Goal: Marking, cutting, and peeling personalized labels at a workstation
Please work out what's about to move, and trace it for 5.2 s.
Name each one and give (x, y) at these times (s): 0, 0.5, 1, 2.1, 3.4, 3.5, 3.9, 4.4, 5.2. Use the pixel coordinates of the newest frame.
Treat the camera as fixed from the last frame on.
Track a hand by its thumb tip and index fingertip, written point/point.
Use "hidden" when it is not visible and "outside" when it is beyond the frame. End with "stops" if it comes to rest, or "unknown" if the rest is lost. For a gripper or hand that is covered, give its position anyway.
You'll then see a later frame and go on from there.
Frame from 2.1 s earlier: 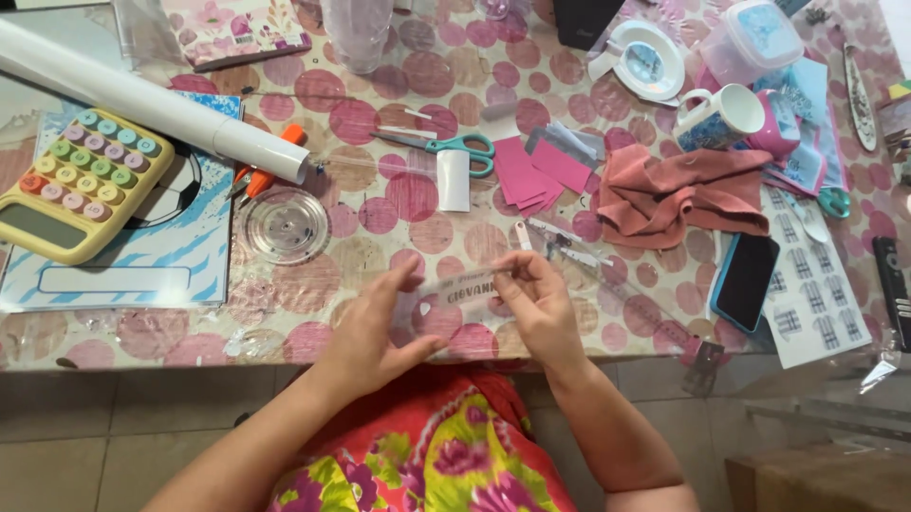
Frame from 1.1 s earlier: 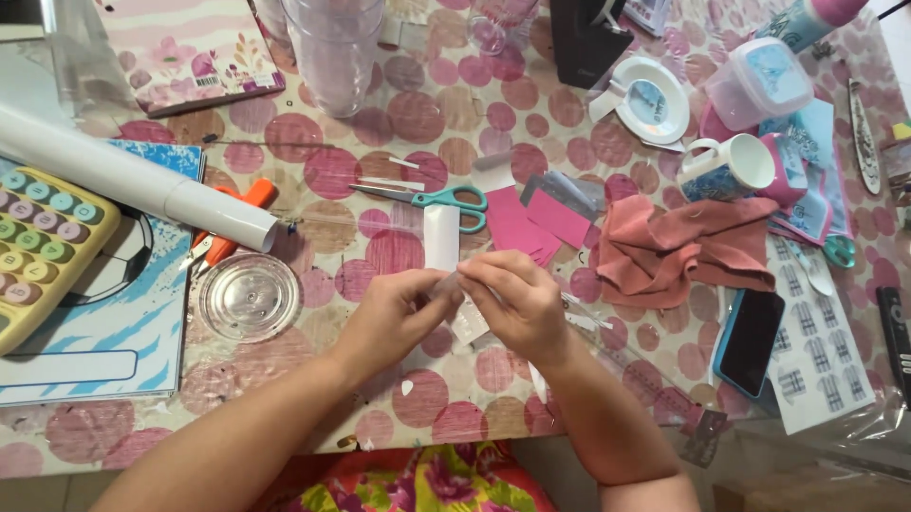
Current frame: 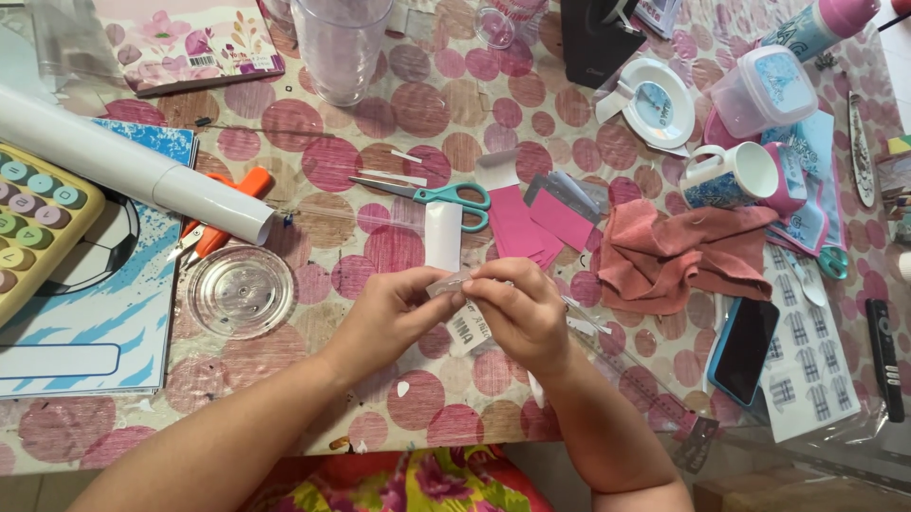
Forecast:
clear name label on transfer tape: (464, 319) (461, 320) (461, 319) (461, 304) (462, 299) stops
white label backing paper: (467, 324) (461, 322) (455, 307) (440, 278) (427, 255) (426, 253) (421, 247) (416, 239) (409, 229)
left hand: (460, 300)/(471, 291) (445, 280)/(449, 300) (436, 272)/(443, 285) (428, 259)/(438, 272) (402, 230)/(410, 245) (401, 228)/(408, 243) (395, 219)/(404, 235) (384, 208)/(392, 225) (369, 194)/(379, 210)
right hand: (470, 285)/(464, 286) (472, 297)/(468, 302) (474, 301)/(467, 307) (481, 305)/(474, 311) (485, 308)/(480, 317) (486, 310)/(481, 317) (488, 310)/(481, 320) stops

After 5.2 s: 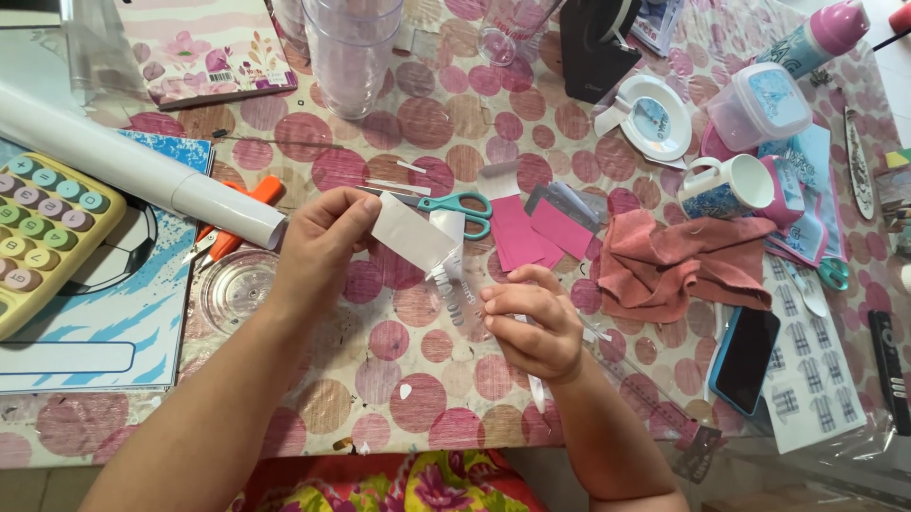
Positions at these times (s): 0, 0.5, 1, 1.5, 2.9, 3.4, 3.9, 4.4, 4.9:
clear name label on transfer tape: (463, 296) (473, 307) (496, 292) (497, 287) (137, 45) (55, 24) (43, 73) (356, 178) (436, 425)
white label backing paper: (413, 235) (419, 236) (408, 261) hidden hidden hidden hidden hidden hidden
clear plastic tumbler: (352, 57) (352, 57) (352, 57) (352, 57) (352, 57) (305, 13) (228, 126) (375, 312) (414, 503)
left hand: (376, 201)/(385, 216) (387, 211)/(393, 215) (394, 230)/(397, 220) (449, 267)/(457, 251) (249, 165)/(117, 76) (226, 141)/(48, 54) (311, 205)/outside (414, 317)/(286, 243) (452, 435)/outside
right hand: (489, 315)/(484, 328) (499, 313)/(501, 321) (515, 277)/(529, 278) (519, 266)/(530, 261) (368, 76)/(349, 25) (322, 27)/(341, 24) (287, 165)/(322, 159) (431, 361)/(424, 353) (497, 461)/(493, 472)

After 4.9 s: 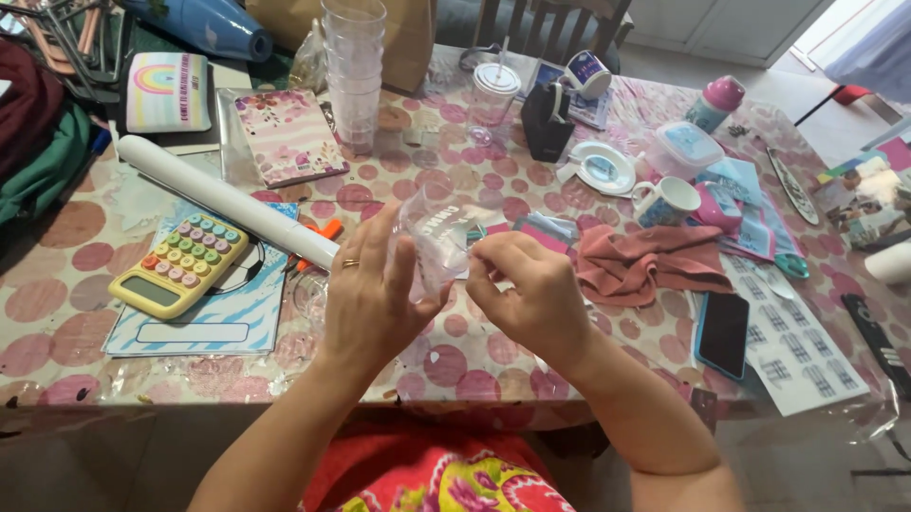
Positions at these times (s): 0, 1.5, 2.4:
clear name label on transfer tape: (438, 223) (430, 251) (484, 406)
clear plastic tumbler: (431, 250) (453, 310) (456, 497)
left hand: (454, 274)/(411, 232) (457, 348)/(411, 268) outside/(465, 401)
right hand: (472, 256)/(470, 256) (523, 328)/(527, 301) outside/(463, 452)

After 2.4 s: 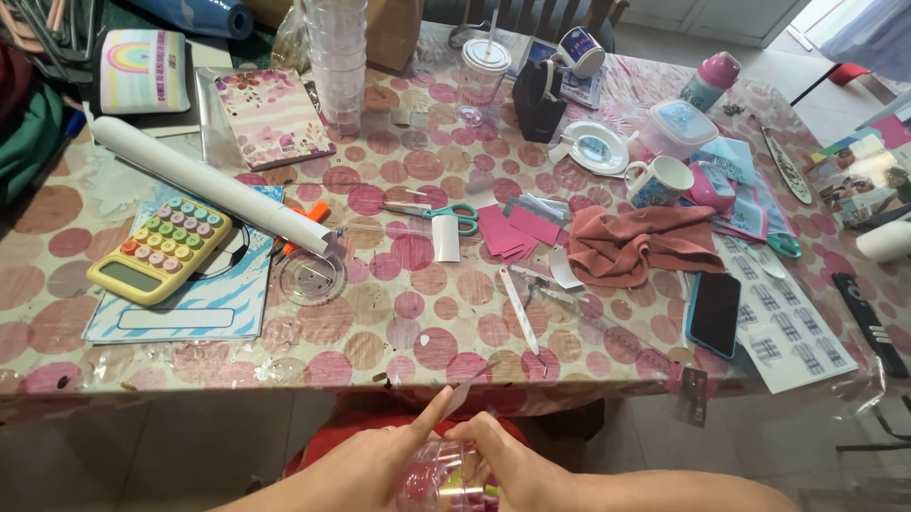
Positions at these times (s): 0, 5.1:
clear name label on transfer tape: (467, 387) (504, 435)
clear plastic tumbler: (441, 478) (464, 491)
left hand: outside/(447, 382) (455, 510)/(480, 427)
right hand: outside/(446, 433) outside

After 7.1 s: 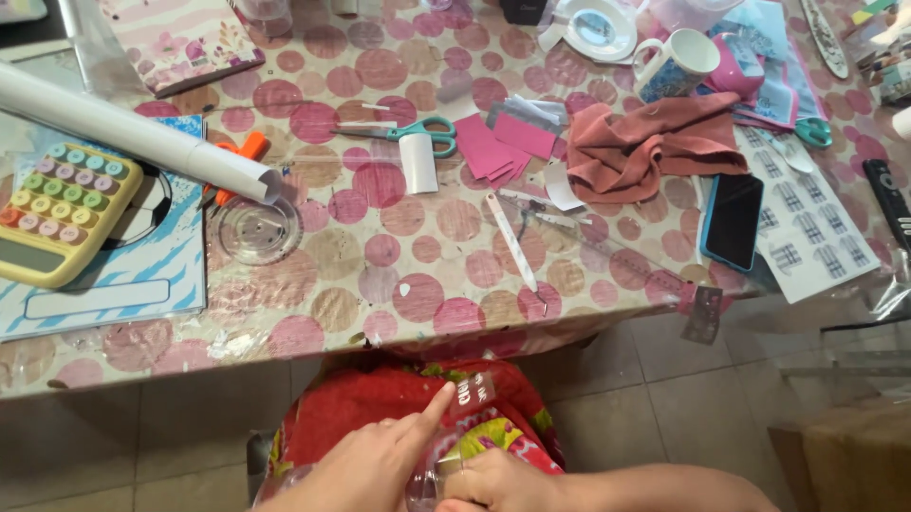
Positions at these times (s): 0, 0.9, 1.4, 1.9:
clear name label on transfer tape: (474, 391) hidden hidden (415, 402)
clear plastic tumbler: (438, 478) (434, 455) (456, 443) (436, 449)
right hand: (444, 509)/(466, 510) outside outside/(498, 509) outside

